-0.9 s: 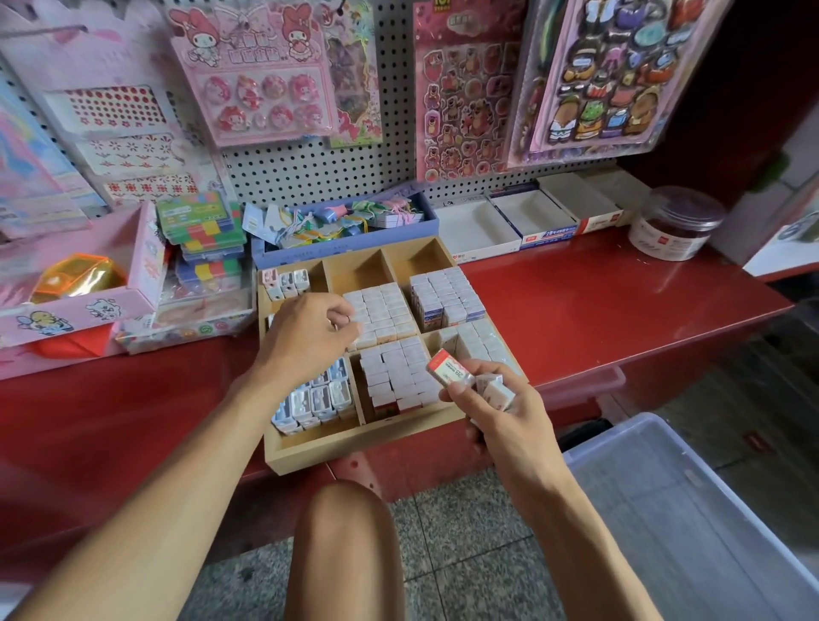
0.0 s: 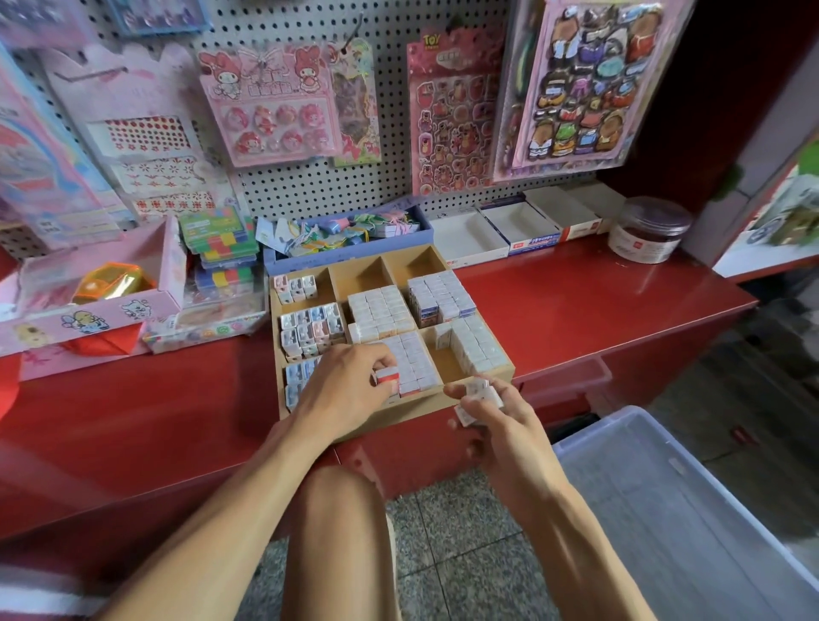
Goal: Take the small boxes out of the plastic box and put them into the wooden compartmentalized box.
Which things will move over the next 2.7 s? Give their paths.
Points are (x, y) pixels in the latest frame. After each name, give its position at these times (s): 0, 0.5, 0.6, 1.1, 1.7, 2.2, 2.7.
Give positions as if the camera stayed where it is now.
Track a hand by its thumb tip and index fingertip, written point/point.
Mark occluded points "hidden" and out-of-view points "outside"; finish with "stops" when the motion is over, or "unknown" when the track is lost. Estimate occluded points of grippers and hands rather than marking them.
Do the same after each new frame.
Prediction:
small white boxes held together: (479, 399) (483, 399) (480, 397) (479, 386) (484, 372) (451, 334) (452, 336)
left hand: (395, 376)/(396, 358) (380, 370)/(393, 369) (378, 375)/(392, 373) (459, 374)/(468, 363) (473, 360)/(479, 360) (453, 335)/(459, 318) (452, 339)/(455, 329)
right hand: (459, 402)/(457, 379) (465, 401)/(469, 380) (471, 400)/(480, 385) (473, 386)/(464, 360) (485, 388)/(490, 368) (542, 369)/(536, 359) (576, 365)/(568, 357)

